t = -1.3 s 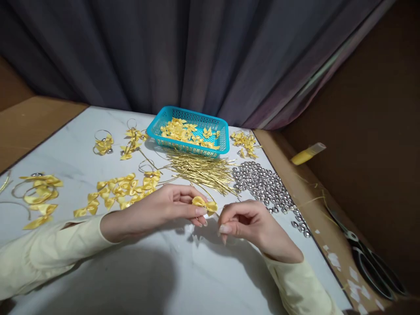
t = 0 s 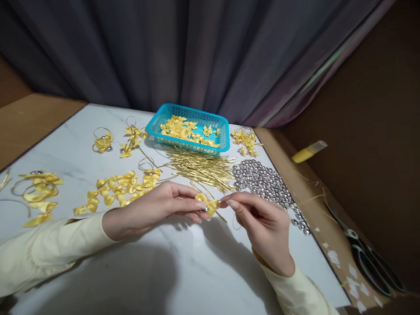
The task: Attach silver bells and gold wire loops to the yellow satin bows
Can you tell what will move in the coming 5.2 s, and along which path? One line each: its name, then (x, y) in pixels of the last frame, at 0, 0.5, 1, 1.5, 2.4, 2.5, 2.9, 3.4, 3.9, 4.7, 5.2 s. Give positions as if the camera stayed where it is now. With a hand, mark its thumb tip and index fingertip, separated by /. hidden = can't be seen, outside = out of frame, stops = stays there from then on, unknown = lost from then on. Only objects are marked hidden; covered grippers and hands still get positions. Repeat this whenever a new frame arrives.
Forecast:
thin gold wire loop: (236, 224) (233, 223) (236, 223) (229, 224) (217, 226) (217, 226) (216, 227) (216, 227) (215, 227) (217, 238) (218, 239)
left hand: (208, 205)/(210, 214) (208, 203)/(211, 211) (210, 209)/(214, 214) (208, 201)/(210, 205) (207, 199)/(208, 200) (207, 199)/(208, 201) (208, 199)/(208, 203) (208, 199)/(204, 200) (208, 198)/(204, 200) (206, 199)/(202, 199) (204, 198)/(202, 202)
right hand: (230, 202)/(224, 204) (227, 202)/(222, 204) (228, 202)/(224, 206) (220, 226)/(215, 228) (219, 216)/(219, 231) (219, 216)/(220, 232) (218, 215)/(219, 232) (218, 215)/(221, 234) (218, 213)/(220, 234) (215, 212)/(218, 234) (212, 212)/(215, 231)

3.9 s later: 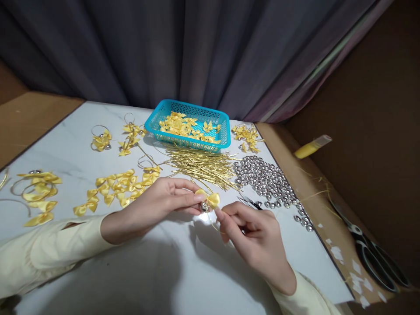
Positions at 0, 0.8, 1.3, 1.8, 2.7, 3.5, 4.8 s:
yellow satin bow: (208, 199) (206, 197) (206, 197) (205, 198) (214, 211) (214, 206) (207, 201)
silver bell: (205, 207) (202, 210) (200, 210) (203, 210) hidden hidden (201, 214)
thin gold wire loop: (216, 226) (218, 236) (219, 238) (220, 239) (214, 245) (212, 240) (206, 240)
left hand: (208, 196)/(205, 198) (206, 196)/(203, 196) (204, 195)/(202, 200) (196, 198)/(200, 200) (189, 215)/(206, 207) (203, 217)/(203, 192) (189, 202)/(208, 206)
right hand: (218, 211)/(221, 232) (216, 210)/(219, 233) (213, 210)/(216, 230) (213, 211)/(218, 231) (228, 223)/(222, 231) (225, 220)/(220, 229) (213, 217)/(205, 220)

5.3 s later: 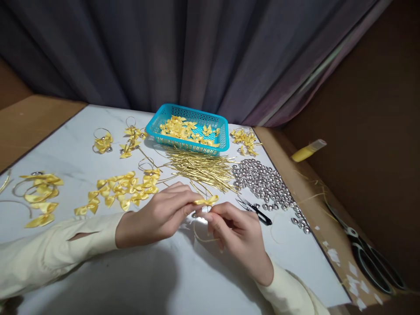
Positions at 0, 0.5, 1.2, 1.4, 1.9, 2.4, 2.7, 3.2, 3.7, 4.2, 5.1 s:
yellow satin bow: (206, 202) (208, 206) (208, 204) (209, 206) (208, 203) (211, 213) (214, 222) stops
silver bell: (196, 215) (194, 227) (193, 226) (195, 226) (192, 221) hidden hidden hidden hidden hidden (189, 229)
thin gold wire loop: (202, 236) (204, 242) (203, 219) (203, 220) (202, 217) (206, 211) (209, 208) (212, 202) (211, 202) hidden hidden
left hand: (193, 202)/(202, 209) (193, 206)/(203, 214) (195, 207)/(204, 213) (195, 209)/(205, 217) (197, 206)/(205, 212) (201, 215)/(204, 228) (205, 220)/(205, 236) (205, 218)/(203, 237) (206, 219)/(204, 237) (204, 217)/(206, 236) (197, 215)/(207, 228)
right hand: (206, 214)/(208, 225) (205, 214)/(215, 220) (219, 191)/(211, 200) (218, 191)/(207, 200) (223, 186)/(215, 199) (216, 191)/(219, 222) (211, 203)/(216, 232) (209, 206)/(217, 220) (209, 204)/(216, 224) (209, 203)/(216, 219) (206, 204)/(217, 218)

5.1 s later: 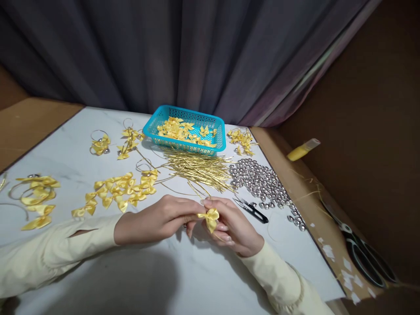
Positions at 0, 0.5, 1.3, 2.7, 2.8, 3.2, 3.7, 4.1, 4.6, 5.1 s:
yellow satin bow: (209, 218) (208, 224) (208, 220) (205, 201) (205, 200) (205, 198) (204, 197) (202, 191) (202, 190) (203, 194)
silver bell: (185, 227) (185, 227) (185, 227) (192, 234) (196, 227) (196, 223) (197, 218) (197, 214) (189, 217) (190, 210)
thin gold wire loop: hidden hidden (211, 204) (197, 215) (198, 214) hidden hidden hidden hidden hidden
left hand: (194, 214)/(203, 226) (188, 217)/(206, 234) (192, 215)/(204, 230) (200, 202)/(199, 211) (200, 201)/(198, 212) (200, 198)/(202, 211) (199, 198)/(197, 211) (198, 191)/(198, 205) (197, 193)/(193, 204) (198, 194)/(195, 209)
right hand: (202, 202)/(212, 216) (201, 206)/(212, 220) (218, 184)/(225, 201) (267, 162)/(268, 176) (270, 161)/(271, 175) (268, 162)/(271, 175) (272, 160)/(277, 174) (271, 160)/(276, 174) stops

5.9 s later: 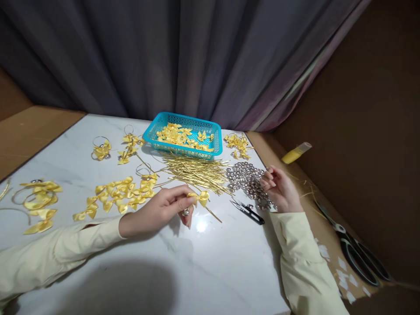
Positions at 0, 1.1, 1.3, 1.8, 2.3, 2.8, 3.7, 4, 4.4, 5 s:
yellow satin bow: (199, 198) (201, 206) (201, 208) (201, 211) (201, 213) (200, 199) (200, 198) (200, 201) (199, 204) (199, 200)
silver bell: (185, 212) (189, 217) (193, 217) (196, 219) (197, 219) (198, 205) (200, 205) (200, 207) (201, 208) (197, 207)
left hand: (196, 199)/(191, 211) (198, 207)/(197, 219) (197, 208)/(197, 222) (196, 211)/(196, 227) (195, 212)/(194, 226) (195, 201)/(196, 215) (196, 202)/(197, 213) (195, 206)/(197, 212) (197, 206)/(198, 213) (197, 199)/(196, 208)
right hand: (268, 164)/(273, 173) (272, 165)/(276, 173) (273, 167)/(277, 173) (272, 167)/(277, 174) (273, 169)/(278, 174) (274, 165)/(277, 173) (201, 207)/(200, 215) (200, 211)/(199, 217) (199, 213)/(205, 219) (198, 212)/(198, 211)

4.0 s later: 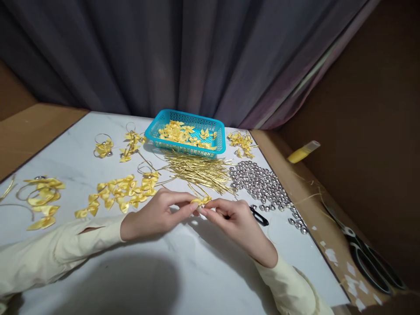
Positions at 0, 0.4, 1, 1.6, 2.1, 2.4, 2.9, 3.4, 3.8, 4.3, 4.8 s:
yellow satin bow: (201, 200) (201, 203) (201, 200) (200, 191) (201, 194) (199, 192) (200, 199) (204, 206) stops
silver bell: (201, 207) (202, 208) (199, 207) (196, 198) (197, 201) (195, 200) (198, 206) (198, 210) (198, 207) (198, 212) (198, 212)
thin gold wire loop: hidden hidden (200, 224) (206, 221) (196, 216) (193, 216) (190, 220) (187, 226) (188, 227) (188, 228) (191, 231)
left hand: (196, 206)/(198, 212) (198, 205)/(200, 213) (199, 199)/(197, 208) (196, 191)/(195, 198) (197, 194)/(197, 197) (196, 192)/(195, 196) (202, 197)/(199, 200) (201, 203)/(201, 209) (200, 204)/(201, 207) (201, 203)/(199, 209) (201, 203)/(202, 212)
right hand: (201, 211)/(200, 217) (201, 213)/(207, 219) (200, 213)/(200, 211) (207, 202)/(217, 219) (200, 206)/(202, 214) (204, 204)/(202, 213) (197, 216)/(202, 228) (200, 214)/(203, 233) (198, 215)/(194, 231) (200, 220)/(204, 239) (206, 207)/(216, 235)

